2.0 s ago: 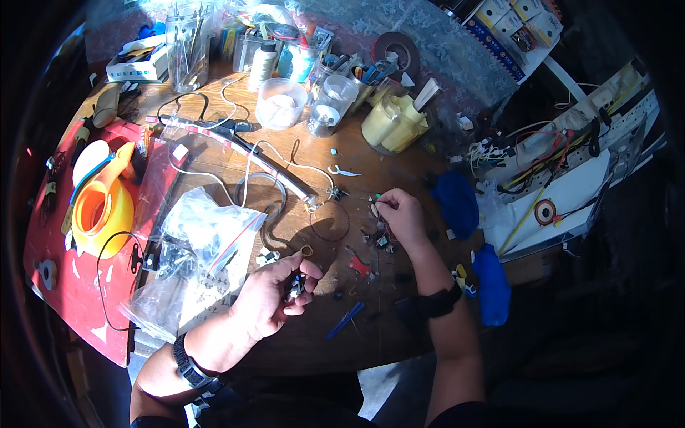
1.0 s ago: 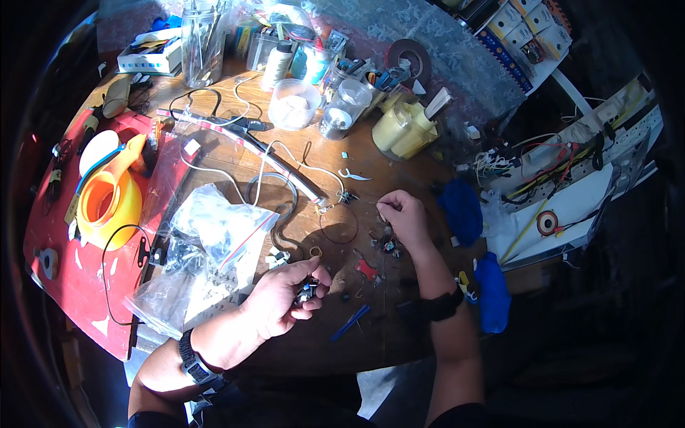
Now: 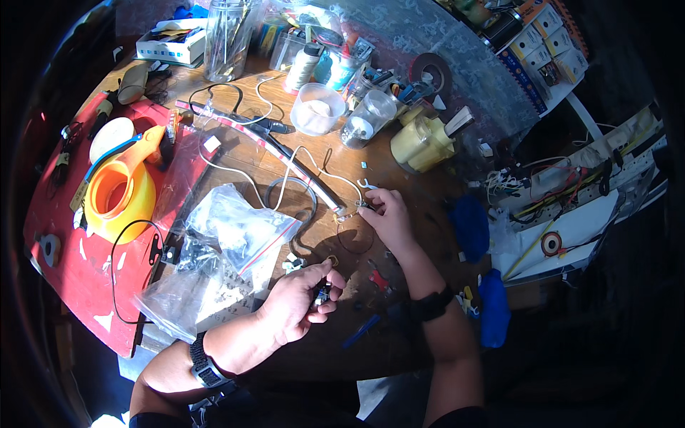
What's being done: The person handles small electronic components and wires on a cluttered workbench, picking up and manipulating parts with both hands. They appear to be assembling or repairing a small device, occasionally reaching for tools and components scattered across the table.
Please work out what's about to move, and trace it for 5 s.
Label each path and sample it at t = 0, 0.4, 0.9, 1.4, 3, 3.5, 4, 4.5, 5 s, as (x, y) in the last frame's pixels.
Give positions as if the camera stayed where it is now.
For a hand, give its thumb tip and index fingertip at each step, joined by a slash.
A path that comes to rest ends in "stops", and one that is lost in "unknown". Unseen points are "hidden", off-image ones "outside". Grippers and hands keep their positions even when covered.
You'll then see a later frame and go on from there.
handful of small dark components: (321, 293) (322, 293) (317, 282) (314, 278) (326, 288) (313, 281) (299, 275) stops
small dark metal part: (363, 207) (379, 217) (328, 251) (334, 238) (377, 78) hidden hidden hidden hidden
left hand: (326, 261)/(337, 284) (327, 261)/(339, 285) (322, 252)/(332, 268) (321, 245)/(331, 266) (331, 262)/(342, 274) (315, 256)/(329, 270) (303, 246)/(317, 262) stops
right hand: (364, 205)/(369, 199) (377, 210)/(375, 208) (332, 256)/(328, 238) (347, 233)/(348, 222) (375, 79)/(388, 77) (409, 155)/(410, 155) (408, 234)/(412, 229) (408, 221)/(411, 218) (412, 233)/(415, 228)

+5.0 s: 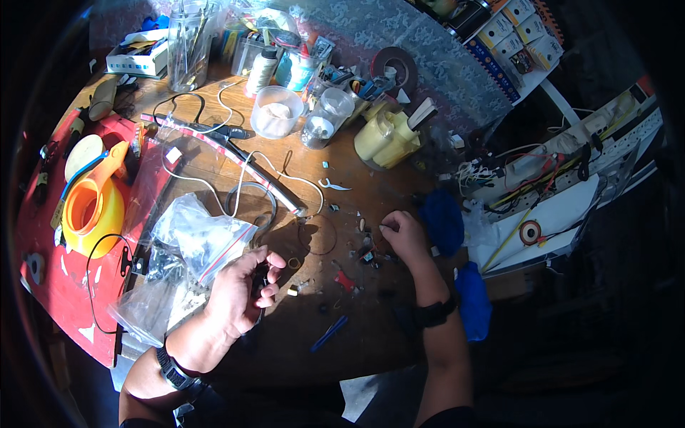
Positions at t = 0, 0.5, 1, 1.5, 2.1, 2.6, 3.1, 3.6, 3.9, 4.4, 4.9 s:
thin bent wire strands: hidden hidden hidden hidden (372, 246) (378, 244) (403, 255) (400, 276) (389, 279) (397, 277) (397, 268)
right hand: (380, 230)/(383, 225) (356, 217)/(359, 211) (360, 210)/(360, 204) (374, 211)/(377, 205) (378, 251)/(381, 246) (382, 254)/(386, 249) (409, 263)/(411, 258) (412, 269)/(414, 265) (398, 272)/(400, 269) (398, 273)/(400, 263) (395, 269)/(394, 261)

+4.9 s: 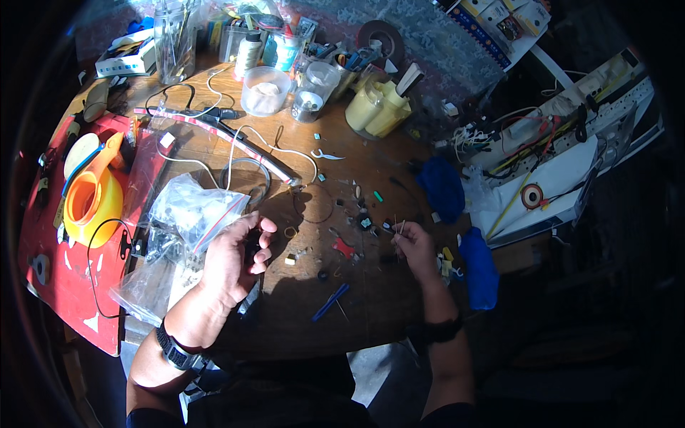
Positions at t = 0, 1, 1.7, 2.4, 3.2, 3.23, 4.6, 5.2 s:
thin bent wire strands: (398, 235) (314, 234) (303, 247) (301, 240) (285, 234) (286, 234) (290, 238) (296, 247)
left hand: (252, 214)/(267, 229) (302, 250)/(301, 260) (290, 245)/(293, 250) (291, 252)/(292, 250) (286, 247)/(284, 241) (287, 248)/(285, 242) (275, 237)/(277, 234) (285, 244)/(285, 240)
right hand: (396, 237)/(394, 229) (326, 215)/(320, 218) (372, 222)/(365, 219) (320, 242)/(298, 243) (315, 249)/(296, 228) (313, 251)/(295, 230) (388, 246)/(389, 245) (391, 262)/(392, 258)

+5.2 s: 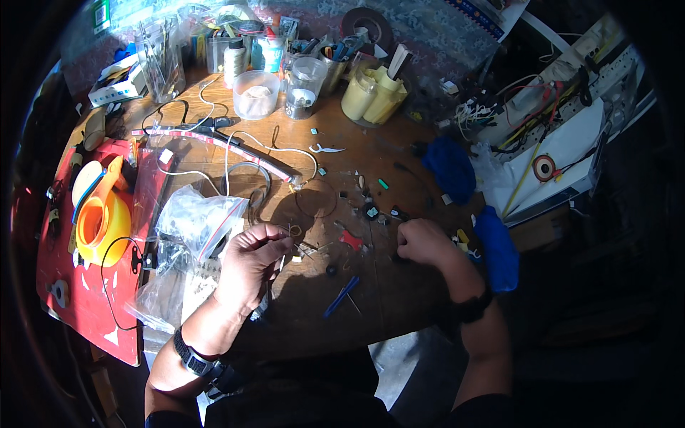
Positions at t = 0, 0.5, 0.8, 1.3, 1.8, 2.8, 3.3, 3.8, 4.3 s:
handful of small dark components: hidden hidden hidden hidden hidden (89, 305) (95, 320) (85, 307) (78, 312)
thin bent wire strands: (300, 244) (313, 249) (315, 250) (317, 257) (292, 244) (124, 73) (158, 67) hidden hidden
short thin wire piece: (398, 248) (342, 239) (343, 243) (322, 260) hidden hidden hidden hidden hidden
left hand: (288, 242)/(287, 239) (303, 254)/(303, 247) (308, 258)/(308, 252) (316, 261)/(319, 258) (294, 240)/(298, 241) (79, 278)/(85, 281) (90, 293)/(95, 300) (79, 291)/(84, 298) (64, 287)/(70, 293)
right hand: (403, 250)/(404, 246) (350, 265)/(351, 257) (351, 262)/(339, 231) (323, 273)/(317, 240) (293, 252)/(282, 240) (120, 69)/(124, 72) (151, 62)/(156, 64) (136, 72)/(138, 76) (262, 250)/(236, 215)

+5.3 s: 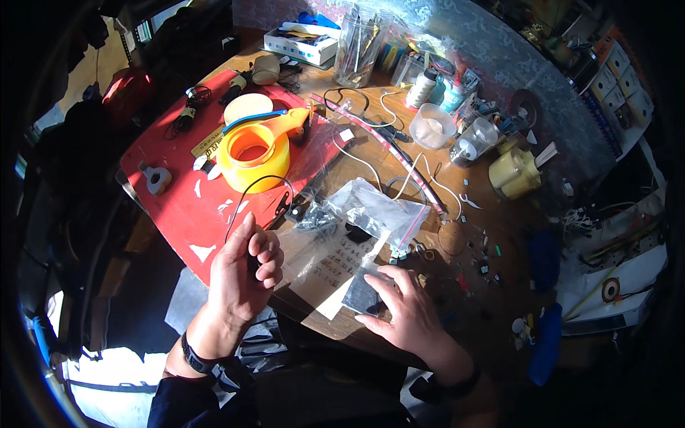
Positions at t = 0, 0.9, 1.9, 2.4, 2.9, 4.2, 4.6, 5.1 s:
handful of small dark components: (253, 264) (265, 295) (281, 299) (293, 273) hidden hidden hidden hidden
clear plastic bag of dark parts: (302, 240) (304, 238) (313, 243) (315, 239) (313, 234) (419, 288) (422, 282) (424, 288)
thin black cable with connector: (244, 194) (244, 194) (244, 194) (244, 194) (244, 194) (229, 211) (182, 197) (218, 205)
left hand: (245, 217)/(256, 243) (275, 262)/(288, 271) (289, 274)/(307, 279) (284, 254)/(299, 250) (310, 248)/(329, 246) (291, 227)/(289, 211) (180, 136)/(185, 111) (264, 160)/(271, 146)
right hand: (372, 310)/(378, 282) (308, 268)/(312, 266) (324, 274)/(329, 274) (319, 274)/(325, 276) (329, 262)/(333, 266) (458, 281)/(451, 277) (458, 281)/(453, 280) (458, 284)/(452, 285)

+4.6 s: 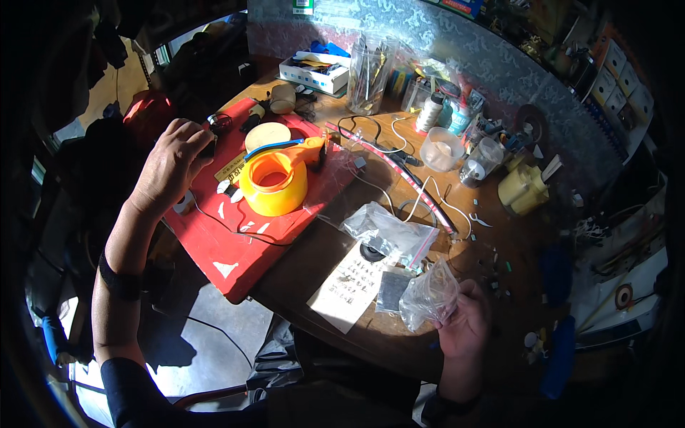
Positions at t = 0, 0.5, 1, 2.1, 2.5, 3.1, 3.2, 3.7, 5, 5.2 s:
clear plastic bag of dark parts: (429, 296) (430, 301) (440, 320) (337, 249) (337, 249) (337, 249) (337, 249) (337, 249) (307, 241) (306, 224)
zip bag with red seal: (392, 233) (392, 233) (392, 233) (392, 233) (391, 226) (324, 175) (321, 171) (374, 211) (365, 234) (365, 234)
thin black cable with connector: (209, 216) (242, 225) (222, 216) stops
left hand: (206, 161)/(210, 138) (283, 185)/(290, 173) (361, 172)/(364, 167) (349, 246)/(342, 240) (384, 245)/(393, 229) (313, 148)/(324, 159) (304, 138)/(319, 150) (361, 218)/(358, 211) (284, 214)/(279, 211) (296, 203)/(290, 199)
right hand: (465, 296)/(460, 295) (464, 298)/(459, 299) (464, 325)/(460, 324) (430, 273)/(435, 254) (419, 277)/(422, 244) (476, 276)/(470, 269) (477, 277)/(471, 269) (472, 280)/(467, 272) (444, 289)/(439, 285) (446, 289)/(440, 284)

